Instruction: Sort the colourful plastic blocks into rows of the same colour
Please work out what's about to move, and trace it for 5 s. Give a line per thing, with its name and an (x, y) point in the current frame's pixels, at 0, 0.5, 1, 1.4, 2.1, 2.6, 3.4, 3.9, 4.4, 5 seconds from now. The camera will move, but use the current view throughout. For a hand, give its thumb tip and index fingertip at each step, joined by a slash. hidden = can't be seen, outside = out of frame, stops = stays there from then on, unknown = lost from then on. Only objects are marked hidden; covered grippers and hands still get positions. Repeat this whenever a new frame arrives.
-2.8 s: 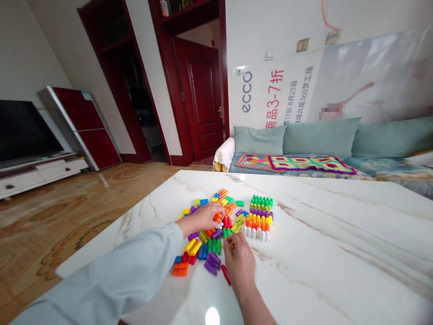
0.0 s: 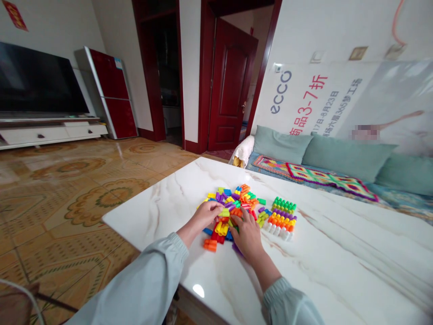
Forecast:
olive green block: (224, 213) (227, 215) (235, 227) (264, 229) (246, 234) stops
left hand: (225, 209)/(225, 209) (228, 209)/(227, 212) (237, 224)/(234, 223) (242, 236)/(244, 232) (233, 213)/(241, 202) (235, 212)/(242, 207) (236, 209)/(243, 208) (238, 207)/(240, 202) (247, 195)/(248, 185) (241, 198)/(249, 195)
right hand: (233, 225)/(231, 217) (238, 214)/(234, 213) (237, 231)/(238, 224) (263, 234)/(266, 237) (253, 230)/(253, 233) (253, 230)/(252, 234) (253, 230)/(252, 235) stops

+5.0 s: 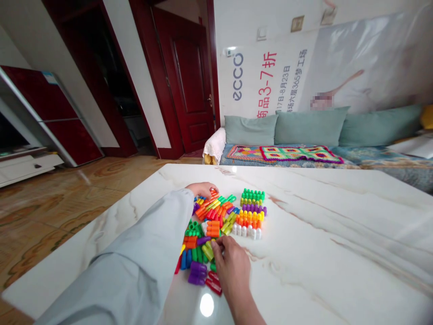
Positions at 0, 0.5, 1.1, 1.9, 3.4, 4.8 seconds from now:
olive green block: (227, 227) (227, 227) (227, 227) hidden hidden (208, 209)
left hand: (208, 200)/(218, 194) (206, 206)/(217, 194) (197, 219)/(208, 212) (206, 293)/(205, 251) (196, 275)/(200, 254) (194, 256)/(194, 245)
right hand: (217, 242)/(216, 250) (217, 242)/(217, 249) (219, 241)/(218, 247) (208, 239)/(210, 231) (224, 218)/(218, 214) (207, 207)/(213, 206)

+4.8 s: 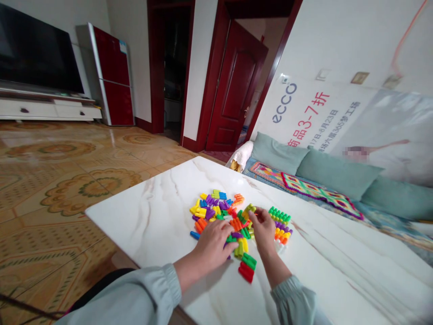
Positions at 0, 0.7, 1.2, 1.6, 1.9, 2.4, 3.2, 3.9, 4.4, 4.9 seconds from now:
olive green block: (249, 211) (257, 233) hidden hidden hidden hidden hidden hidden hidden hidden
yellow block: (245, 245) (245, 245) (235, 248) (241, 245) (243, 240) (255, 237) (228, 268) stops
green block: hidden (238, 251) (236, 255) (241, 246) (247, 242) (241, 231) (259, 242) (268, 252) stops
left hand: (236, 244)/(235, 235) (232, 248)/(239, 233) (226, 262)/(231, 244) (228, 247)/(233, 241) (233, 244)/(237, 235) (225, 225)/(225, 217) (238, 241)/(233, 230) (207, 212)/(211, 211) (210, 222)/(216, 220) (210, 226)/(216, 217)
right hand: (251, 210)/(252, 210) (258, 236)/(260, 237) (236, 253)/(235, 239) (238, 248)/(240, 244) (246, 242)/(245, 236) (259, 239)/(260, 233) (237, 246)/(239, 235) (250, 242)/(248, 238) (250, 242)/(247, 241) (249, 243)/(245, 241)

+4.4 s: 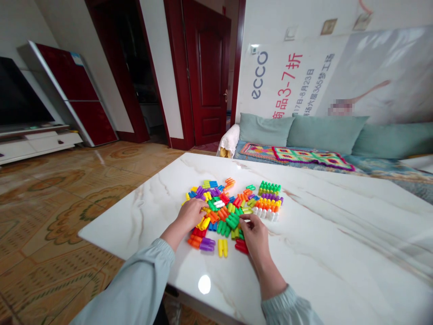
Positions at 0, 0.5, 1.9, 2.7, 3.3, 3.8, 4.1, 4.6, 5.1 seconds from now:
white block: (219, 204) (219, 204) (219, 204) (222, 202) (234, 206) (246, 211) (295, 213) (283, 218) (282, 217)
yellow block: (206, 211) (206, 211) (208, 197) (206, 194) stops
left hand: (204, 212)/(209, 208) (205, 216)/(210, 206) (211, 201)/(209, 205) (223, 214)/(228, 208) (230, 221)/(237, 222) (232, 223)/(238, 209) (231, 222)/(238, 214) (230, 223)/(236, 223) (232, 228)/(235, 229)
right hand: (242, 219)/(240, 219) (241, 220)/(239, 220) (240, 220)/(239, 220) (239, 220)/(237, 221) (235, 223)/(232, 217) (249, 214)/(249, 207) (296, 212)/(299, 207) (288, 221)/(285, 214) (286, 222)/(283, 215)

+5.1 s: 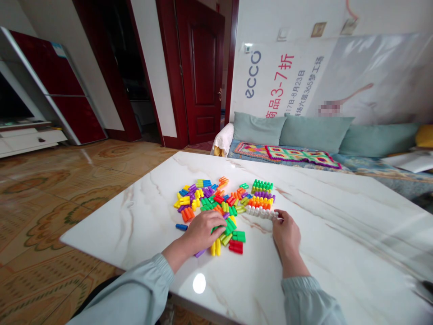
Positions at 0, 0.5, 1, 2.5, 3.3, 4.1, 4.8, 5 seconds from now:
yellow block: (216, 246) (216, 246) (213, 244) (209, 231) hidden hidden hidden hidden
green block: (229, 226) (229, 226) hidden hidden (211, 233) (215, 222) (213, 226) (215, 228)
green block: (238, 237) (238, 237) hidden (225, 235) (225, 238) (232, 234) stops
left hand: (225, 227)/(228, 228) (219, 270)/(230, 225) (213, 253)/(212, 222) (217, 216)/(218, 197) (208, 236)/(215, 228) (223, 228)/(224, 225) (216, 221)/(217, 216) (220, 229)/(221, 223)
right hand: (278, 219)/(275, 212) (239, 226)/(240, 219) (220, 247)/(219, 221) (225, 236)/(220, 229) (223, 239)/(218, 235) (224, 230)/(223, 229) (220, 233)/(222, 214) (222, 233)/(220, 220)

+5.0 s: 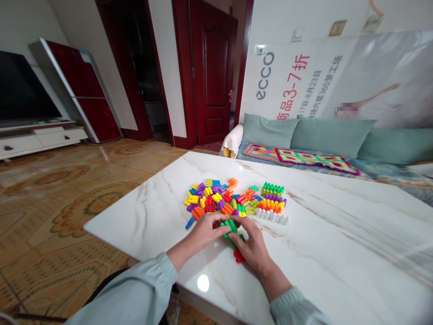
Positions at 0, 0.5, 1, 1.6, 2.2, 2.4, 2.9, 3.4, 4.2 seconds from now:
green block: (229, 226) (254, 213) (241, 222) hidden hidden hidden hidden hidden hidden
green block: (240, 237) (240, 241) (233, 235) (226, 230) stops
red block: (239, 256) (242, 257) (227, 232) (236, 253) stops
left hand: (229, 229)/(230, 224) (249, 285)/(252, 251) (226, 227)/(234, 230) (231, 233)/(234, 213) (232, 233)/(235, 217) (233, 233)/(235, 217) (232, 233)/(235, 217) (232, 232)/(235, 217) (233, 229)/(236, 214)
right hand: (231, 233)/(230, 220) (255, 216)/(259, 217) (244, 222)/(245, 220) (238, 228)/(238, 215) (241, 229)/(237, 218) stops

